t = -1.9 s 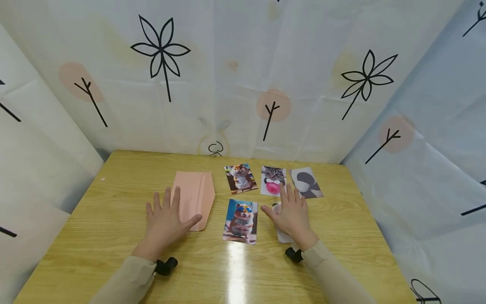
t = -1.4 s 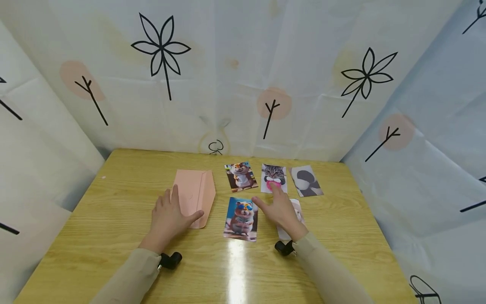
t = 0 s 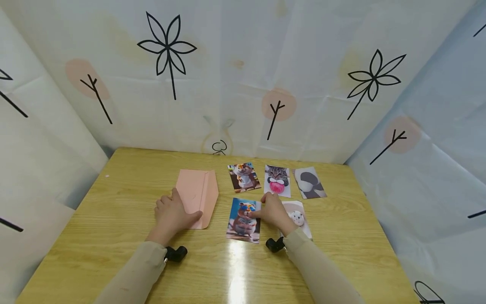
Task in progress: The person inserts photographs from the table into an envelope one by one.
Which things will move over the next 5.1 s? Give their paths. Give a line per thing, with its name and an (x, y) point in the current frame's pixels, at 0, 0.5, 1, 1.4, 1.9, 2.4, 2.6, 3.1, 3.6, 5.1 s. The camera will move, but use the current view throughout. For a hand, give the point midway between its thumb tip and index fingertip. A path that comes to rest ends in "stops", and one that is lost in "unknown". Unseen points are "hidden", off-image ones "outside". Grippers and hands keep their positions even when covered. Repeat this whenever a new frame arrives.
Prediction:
pink envelope: (195, 198) (196, 199) (198, 199) (199, 196) (200, 196) (202, 196) (202, 196) (204, 197) (208, 198) (215, 197)
blue photo of hamster in sunglasses: (244, 220) (245, 219) (248, 217) (249, 217) (254, 214) (257, 201) (260, 197) (263, 188) (253, 185) (233, 200)
left hand: (184, 202) (182, 208) (183, 210) (184, 207) (185, 207) (188, 207) (188, 208) (190, 208) (194, 209) (203, 209)
right hand: (254, 210) (255, 209) (258, 207) (259, 201) (264, 195) (271, 185) (273, 182) (278, 176) (272, 174) (245, 184)

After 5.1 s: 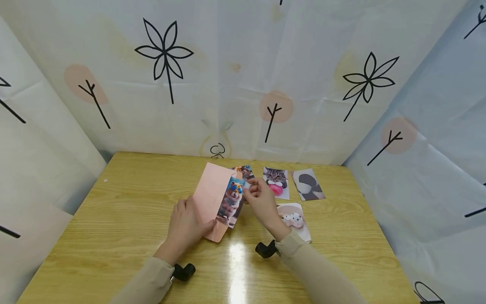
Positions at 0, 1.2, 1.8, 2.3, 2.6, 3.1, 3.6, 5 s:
blue photo of hamster in sunglasses: (231, 202) (226, 207) (221, 208) hidden hidden hidden hidden hidden
right hand: (243, 186) (232, 192) (228, 193) (250, 190) (265, 194) (281, 200) (293, 202) (294, 208)

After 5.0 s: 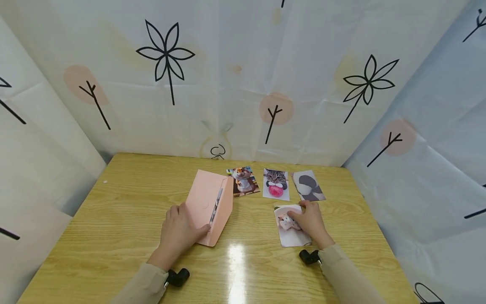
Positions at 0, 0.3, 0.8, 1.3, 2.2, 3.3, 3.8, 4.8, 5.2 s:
photo of white kitten: (292, 225) (292, 225) (291, 225) (289, 224) (268, 197) (249, 193) (244, 197) (232, 209) (229, 208)
right hand: (294, 209) (294, 209) (293, 208) (294, 203) (285, 183) (266, 182) (259, 185) (243, 192) (237, 196)

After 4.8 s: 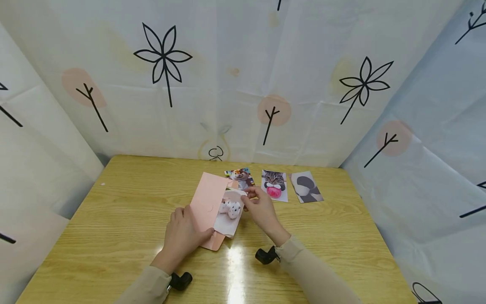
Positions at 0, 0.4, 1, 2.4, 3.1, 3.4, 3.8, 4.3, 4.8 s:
photo of white kitten: (229, 211) (226, 210) (225, 211) (219, 211) hidden hidden hidden hidden hidden
right hand: (241, 194) (235, 198) (232, 197) (221, 203) (258, 189) (276, 185) (296, 180) (308, 183) (309, 187)

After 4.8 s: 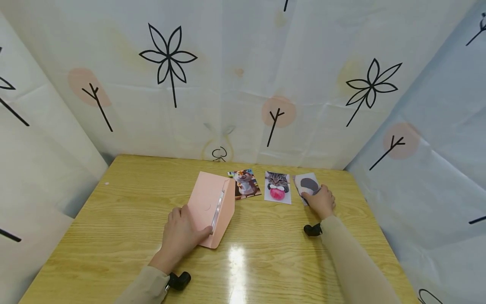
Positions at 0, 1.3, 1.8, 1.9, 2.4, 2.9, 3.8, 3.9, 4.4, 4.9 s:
gray and white photo: (309, 188) (306, 194) (308, 191) (306, 188) (285, 184) (269, 184) (249, 187) (247, 189) (240, 197) (233, 204)
right hand: (313, 190) (314, 194) (318, 187) (316, 187) (294, 185) (278, 186) (259, 190) (257, 192) (249, 199) (242, 209)

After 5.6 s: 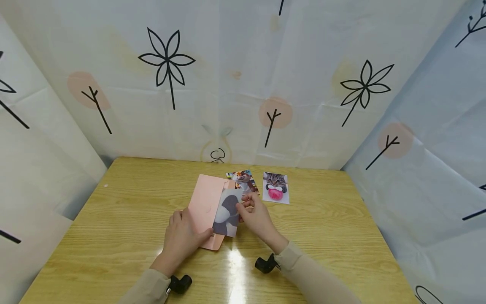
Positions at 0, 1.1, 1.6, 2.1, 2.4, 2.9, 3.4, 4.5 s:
gray and white photo: (227, 212) (222, 212) (219, 214) (218, 214) hidden hidden hidden hidden
right hand: (237, 204) (223, 210) (220, 211) (222, 205) (236, 197) (264, 186) (276, 181) (283, 185)

